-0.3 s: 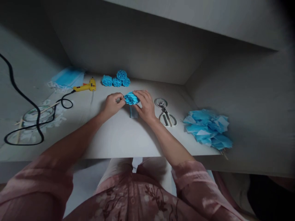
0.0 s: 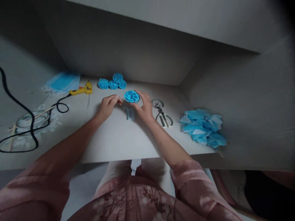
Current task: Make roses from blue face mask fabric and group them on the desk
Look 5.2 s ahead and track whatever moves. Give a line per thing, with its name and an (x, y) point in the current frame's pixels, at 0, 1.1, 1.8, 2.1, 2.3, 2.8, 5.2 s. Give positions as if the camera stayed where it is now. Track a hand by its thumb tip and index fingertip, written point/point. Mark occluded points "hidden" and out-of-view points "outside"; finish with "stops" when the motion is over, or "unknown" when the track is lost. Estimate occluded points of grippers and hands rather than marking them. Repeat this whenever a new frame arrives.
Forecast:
blue fabric rose: (132, 96) (131, 100) (130, 100) (128, 100) (128, 99) (125, 99) (126, 101)
left hand: (119, 97)/(121, 104) (126, 105)/(124, 108) (125, 105)/(122, 107) (125, 103)/(123, 107) (124, 102)/(123, 106) (121, 103)/(123, 104) (126, 108)/(124, 108)
right hand: (129, 102)/(132, 92) (123, 108)/(133, 86) (122, 108)/(135, 84) (121, 109)/(134, 83) (127, 104)/(135, 83) (136, 98)/(135, 87) (122, 112)/(125, 84)

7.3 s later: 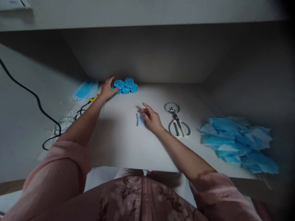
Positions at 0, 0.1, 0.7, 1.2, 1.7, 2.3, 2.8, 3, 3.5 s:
left hand: (119, 89)/(115, 76) (118, 87)/(114, 76) (119, 83)/(119, 76) (122, 84)/(123, 76) (119, 89)/(121, 79) (120, 89)/(122, 80) (121, 90)/(118, 78) (120, 87)/(119, 79) (121, 83)/(119, 78)
right hand: (143, 114)/(141, 104) (144, 114)/(141, 104) (144, 113)/(143, 104) (144, 113)/(142, 104) (144, 113)/(142, 104) (144, 113)/(142, 104) (135, 87)/(136, 75) (129, 87)/(130, 74) (131, 81)/(129, 70)

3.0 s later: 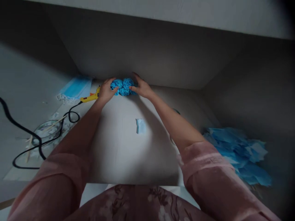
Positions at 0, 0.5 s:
right hand: (127, 88)/(129, 74) (130, 82)/(129, 69)

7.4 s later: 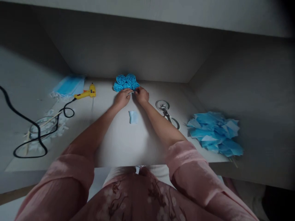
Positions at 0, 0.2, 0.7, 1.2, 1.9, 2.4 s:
left hand: (129, 95)/(133, 91) (129, 95)/(133, 91) (128, 96)/(132, 91) (129, 97)/(132, 93) (129, 97)/(132, 94) (111, 89)/(109, 82)
right hand: (135, 91)/(135, 89) (134, 90)/(134, 90) (134, 89)/(133, 91) (139, 88)/(139, 82) (138, 88)/(136, 86) (141, 88)/(140, 83)

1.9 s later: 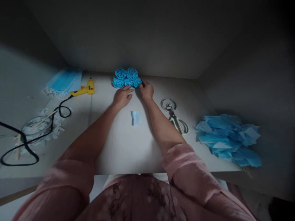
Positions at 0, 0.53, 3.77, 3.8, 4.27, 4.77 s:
left hand: (130, 94)/(134, 91) (111, 85)/(108, 77) (107, 97)/(106, 87) (107, 97)/(105, 87) (111, 99)/(113, 90) (119, 102)/(123, 95)
right hand: (141, 84)/(139, 82) (145, 84)/(144, 78) (70, 166)/(61, 157) (72, 160)/(65, 152) (90, 143)/(84, 138) (140, 108)/(137, 103)

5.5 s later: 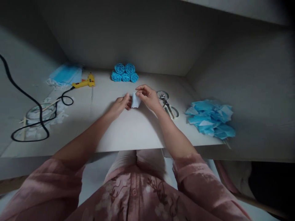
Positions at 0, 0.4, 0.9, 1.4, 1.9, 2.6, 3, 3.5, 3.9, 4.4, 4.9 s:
small square of blue mask fabric: (136, 99) (135, 101) (129, 94) (132, 93) (131, 94) (135, 90) (129, 90) (132, 90) (131, 91) (129, 93) (130, 96)
left hand: (131, 92)/(134, 102) (138, 101)/(134, 106) (129, 90)/(128, 98) (124, 88)/(127, 94) (131, 95)/(128, 89) (124, 86)/(128, 98) (130, 91)/(127, 95) (130, 89)/(126, 96) (127, 89)/(125, 95) (127, 86)/(126, 83) (128, 92)/(126, 86)
right hand: (136, 93)/(136, 91) (135, 91)/(133, 84) (132, 92)/(135, 96) (134, 91)/(135, 93) (133, 91)/(134, 94) (139, 89)/(137, 89) (137, 89)/(132, 87) (133, 90)/(135, 96) (134, 90)/(136, 96) (132, 94)/(134, 98) (135, 91)/(136, 96)

